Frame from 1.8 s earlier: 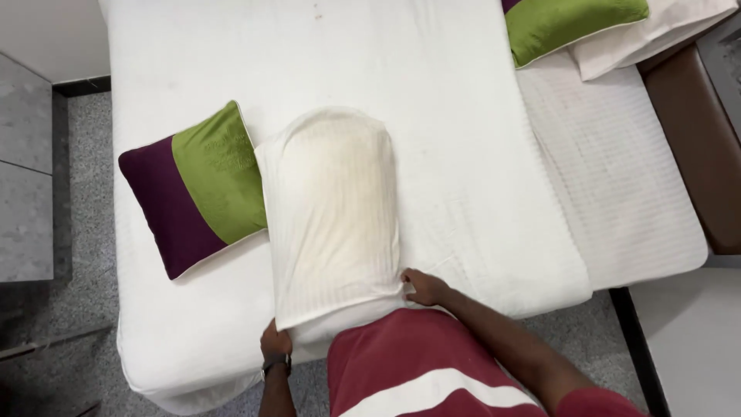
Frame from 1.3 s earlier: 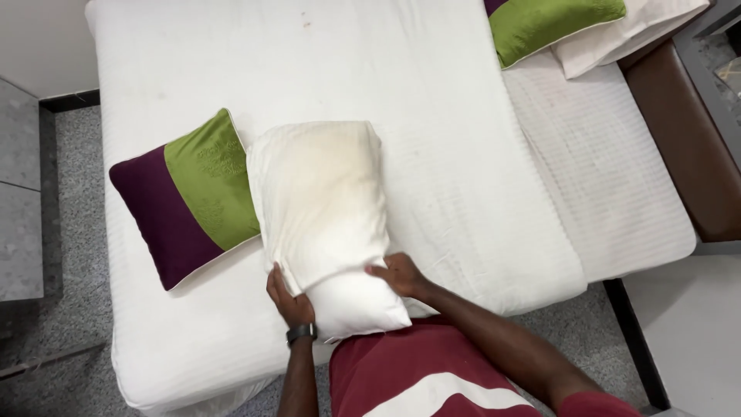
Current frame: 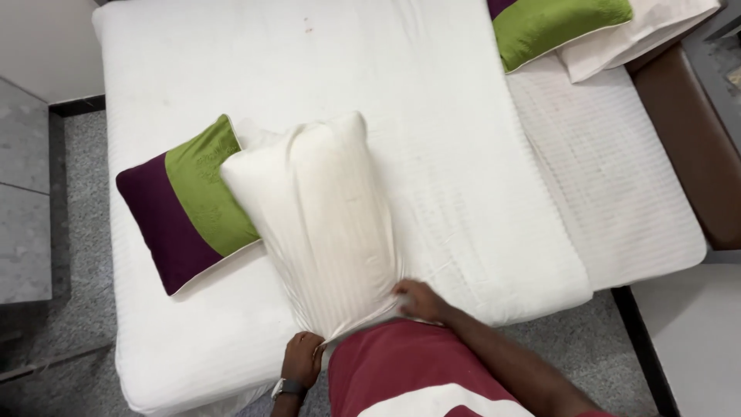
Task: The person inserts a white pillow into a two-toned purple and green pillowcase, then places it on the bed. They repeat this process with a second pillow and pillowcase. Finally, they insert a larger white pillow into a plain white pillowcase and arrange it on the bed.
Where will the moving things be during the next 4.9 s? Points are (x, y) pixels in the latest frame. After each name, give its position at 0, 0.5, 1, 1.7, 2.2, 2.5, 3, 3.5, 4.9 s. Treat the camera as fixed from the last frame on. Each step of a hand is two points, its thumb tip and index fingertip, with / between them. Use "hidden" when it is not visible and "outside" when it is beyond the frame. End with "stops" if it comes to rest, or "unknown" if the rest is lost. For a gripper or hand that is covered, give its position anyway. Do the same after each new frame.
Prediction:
white pillowcase: (322, 226) (313, 212) (379, 174) (343, 203) (342, 215) (340, 190) (228, 123) (288, 142) (254, 220)
white pillow: (342, 284) (361, 299) (416, 287) (380, 300) (389, 306) (385, 273) (336, 140) (411, 133) (306, 166)
left hand: (321, 343)/(321, 338) (312, 307)/(312, 298) (350, 279)/(348, 257) (333, 312)/(333, 304) (330, 327)/(327, 317) (323, 290)/(328, 284) (160, 137)/(179, 169) (227, 161)/(235, 198) (123, 210)/(151, 221)
right hand: (397, 308)/(393, 292) (380, 258)/(376, 257) (349, 299)/(356, 306) (413, 261)/(407, 254) (410, 284)/(416, 252) (427, 220)/(418, 207) (434, 18)/(436, 26) outside (345, 173)/(359, 152)

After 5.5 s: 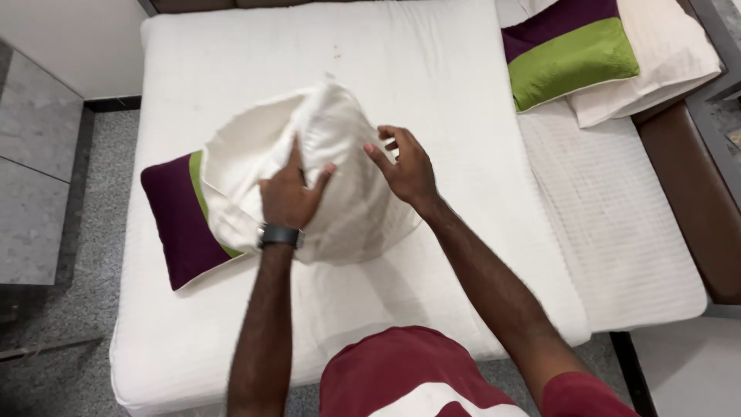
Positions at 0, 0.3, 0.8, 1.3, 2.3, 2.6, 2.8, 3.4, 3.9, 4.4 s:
white pillowcase: (318, 203) (333, 206) (353, 180) (335, 201) (352, 265) (355, 259) (363, 258) (366, 276) (352, 275) (353, 257)
white pillow: (324, 151) (342, 153) (363, 198) (344, 200) hidden hidden hidden hidden hidden hidden
left hand: (337, 169)/(287, 135) (338, 184)/(323, 151) (385, 237)/(370, 183) (326, 234)/(326, 240) (260, 280)/(230, 280) (273, 258)/(250, 263) (272, 271)/(273, 283) (251, 296)/(259, 301) (234, 236)/(238, 236) (321, 254)/(304, 243)
right hand: (365, 148)/(378, 132) (405, 107)/(404, 112) (463, 119)/(459, 84) (410, 194)/(413, 177) (439, 264)/(468, 251) (456, 265)/(449, 276) (469, 233)/(465, 252) (450, 233)/(463, 224) (410, 232)/(409, 226) (369, 249)/(380, 220)

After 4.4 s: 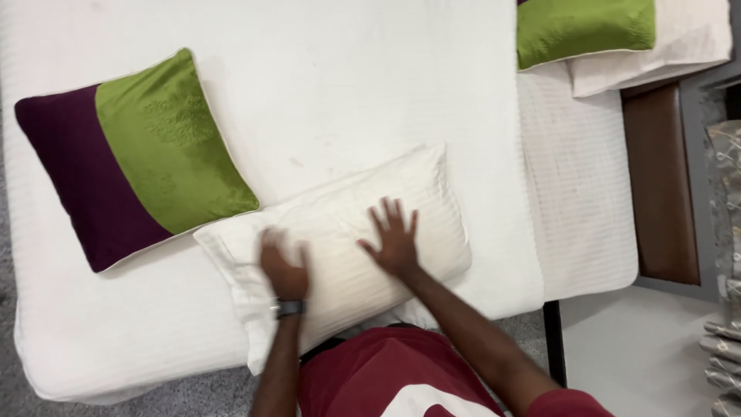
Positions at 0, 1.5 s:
white pillowcase: (342, 249) (354, 220)
left hand: (303, 244)/(283, 231) (301, 237)/(259, 222)
right hand: (359, 241)/(373, 207) (322, 248)/(325, 216)

